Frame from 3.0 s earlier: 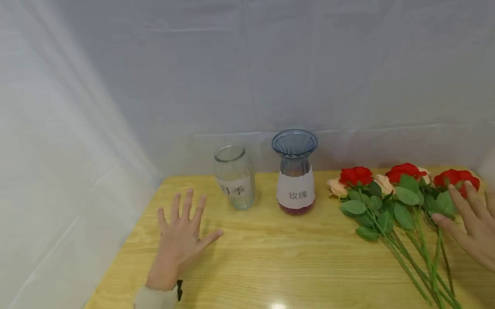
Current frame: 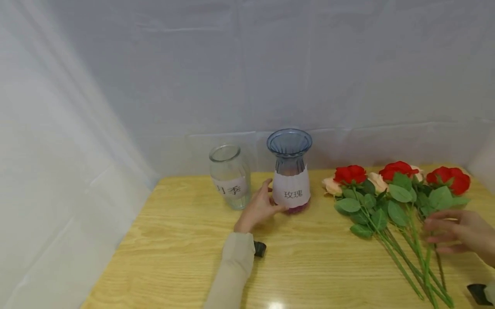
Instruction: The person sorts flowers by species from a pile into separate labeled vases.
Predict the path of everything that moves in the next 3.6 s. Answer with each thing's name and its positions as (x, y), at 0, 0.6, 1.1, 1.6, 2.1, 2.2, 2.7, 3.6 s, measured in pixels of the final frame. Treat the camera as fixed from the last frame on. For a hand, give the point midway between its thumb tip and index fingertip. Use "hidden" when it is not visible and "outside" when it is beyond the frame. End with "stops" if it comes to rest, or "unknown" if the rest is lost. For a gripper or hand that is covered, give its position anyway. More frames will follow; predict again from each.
red rose with stem: (405, 201) (405, 201) (405, 201) (411, 193) (422, 187) (423, 188) (430, 184) (441, 182)

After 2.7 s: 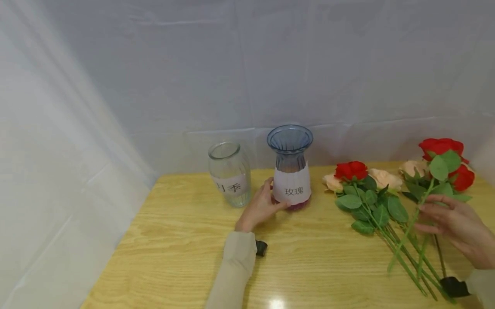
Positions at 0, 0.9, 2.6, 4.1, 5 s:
red rose with stem: (432, 180) (443, 178) hidden (426, 145) (409, 133)
right hand: (407, 201) (409, 190) unknown

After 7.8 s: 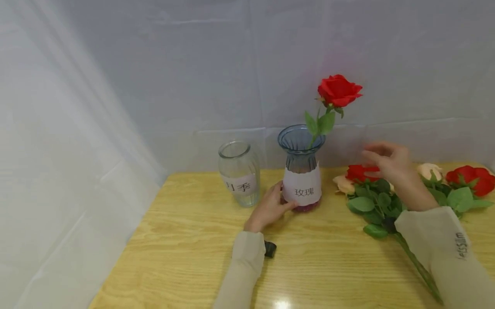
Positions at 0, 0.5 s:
right hand: (350, 149) (367, 158)

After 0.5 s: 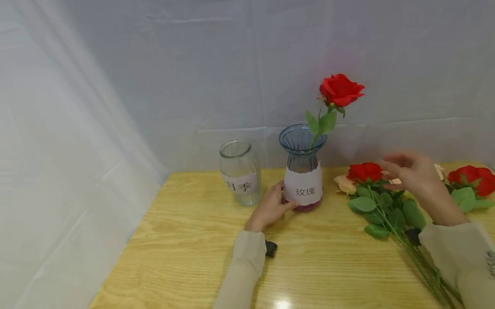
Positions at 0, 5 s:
red rose with stem: (463, 197) (471, 190)
right hand: (369, 158) (447, 200)

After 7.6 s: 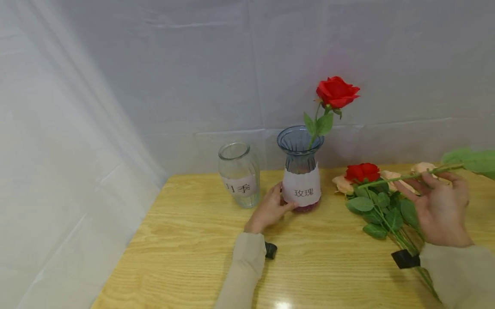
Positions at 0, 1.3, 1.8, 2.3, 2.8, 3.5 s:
red rose with stem: hidden (439, 148) (423, 144) (410, 138) (398, 125) (372, 105)

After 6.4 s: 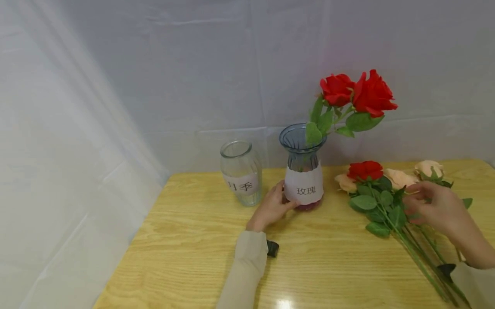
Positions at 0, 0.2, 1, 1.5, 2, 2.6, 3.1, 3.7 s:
red rose with stem: (379, 203) (379, 203) (379, 203) (379, 203) (380, 203) (382, 197) (393, 190) (408, 184)
right hand: (391, 192) (394, 197) (393, 218) (390, 230) (388, 236) (387, 227) (390, 216) (388, 203)

